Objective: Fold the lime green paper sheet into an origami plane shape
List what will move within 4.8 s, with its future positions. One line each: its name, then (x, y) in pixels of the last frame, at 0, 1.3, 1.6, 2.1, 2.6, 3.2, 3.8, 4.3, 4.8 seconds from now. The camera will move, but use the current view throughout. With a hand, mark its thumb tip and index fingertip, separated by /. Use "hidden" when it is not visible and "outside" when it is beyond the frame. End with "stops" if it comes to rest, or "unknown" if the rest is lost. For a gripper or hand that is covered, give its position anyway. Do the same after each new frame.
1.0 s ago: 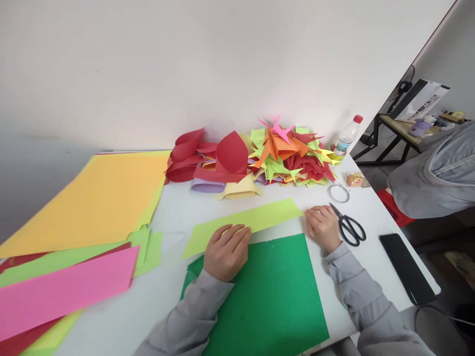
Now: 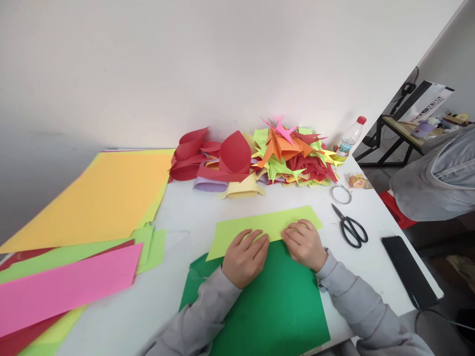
lime green paper sheet: (265, 226) (271, 222) (258, 214) (278, 271) (291, 286) (293, 272) (294, 279) (296, 294) (291, 297)
left hand: (267, 244)/(274, 244) (265, 240)/(275, 252) (252, 230)/(256, 234) (251, 266)/(260, 278) (277, 261)/(273, 231) (277, 269)/(269, 232) (274, 262)/(273, 233) (294, 292)/(291, 238) (285, 265)/(284, 241)
right hand: (287, 238)/(279, 237) (296, 232)/(288, 228) (297, 232)/(289, 231) (302, 230)/(289, 237) (291, 268)/(289, 262) (306, 224)/(297, 220) (296, 231)/(303, 239) (295, 239)/(290, 257) (283, 260)/(283, 262)

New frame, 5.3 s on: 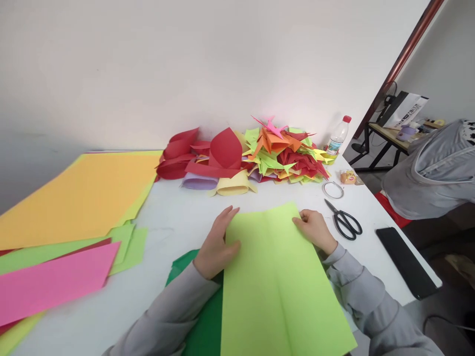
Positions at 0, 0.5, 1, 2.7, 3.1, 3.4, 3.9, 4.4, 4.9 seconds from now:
lime green paper sheet: (276, 277) (280, 274) (279, 272) (276, 265) (275, 271) (273, 273) (276, 274) (279, 275) (271, 273)
left hand: (239, 240)/(239, 209) (261, 278)/(268, 241) (279, 269)/(279, 231) (253, 216)/(234, 194) unknown
right hand: (294, 219)/(299, 226) (297, 214)/(300, 219) (294, 221)/(297, 204) (279, 235)/(273, 235) (281, 233)/(272, 230) (280, 234)/(274, 235) (282, 235)/(274, 235) (285, 241)/(274, 235) (280, 233)/(274, 228)

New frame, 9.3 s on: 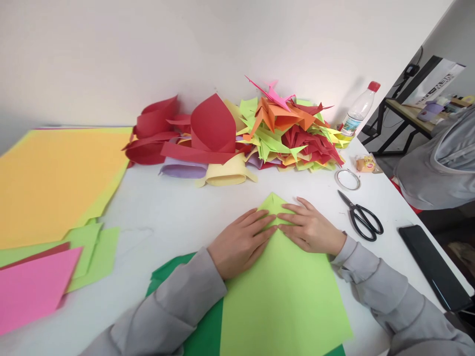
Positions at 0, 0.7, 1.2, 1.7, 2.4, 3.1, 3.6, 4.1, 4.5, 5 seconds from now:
right hand: (286, 233)/(278, 231) (286, 234)/(278, 230) (286, 234)/(278, 230) (286, 233)/(278, 231) (286, 234)/(278, 231) (268, 237)/(270, 203) (277, 222)/(270, 203) unknown

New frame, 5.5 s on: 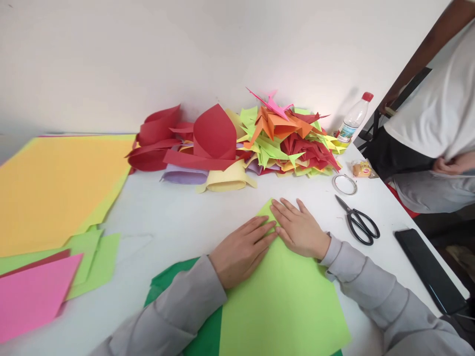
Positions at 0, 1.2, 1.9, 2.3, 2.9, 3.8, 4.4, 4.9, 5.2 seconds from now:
right hand: (276, 228)/(269, 209) (262, 229)/(268, 200) (263, 230)/(268, 201) (272, 219)/(269, 201) stops

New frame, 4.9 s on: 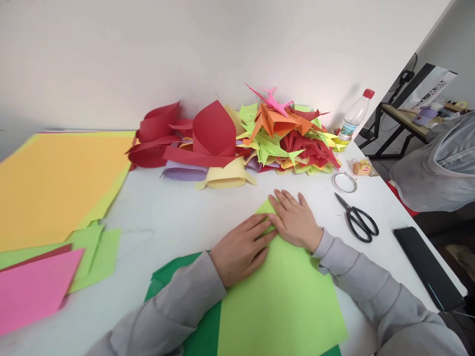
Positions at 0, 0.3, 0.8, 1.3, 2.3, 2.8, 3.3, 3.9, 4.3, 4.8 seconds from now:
left hand: (267, 247)/(282, 233) (268, 252)/(281, 233) (267, 247)/(279, 233) (266, 244)/(279, 233) (267, 247)/(279, 235) (267, 249)/(280, 233) (266, 250)/(278, 232) (268, 288)/(267, 234) (261, 280)/(245, 243) (260, 217)/(267, 213)
right hand: (269, 214)/(269, 197) (269, 210)/(269, 193) (272, 212)/(272, 193) (297, 231)/(293, 208) (264, 226)/(262, 204) (263, 219)/(265, 196) stops

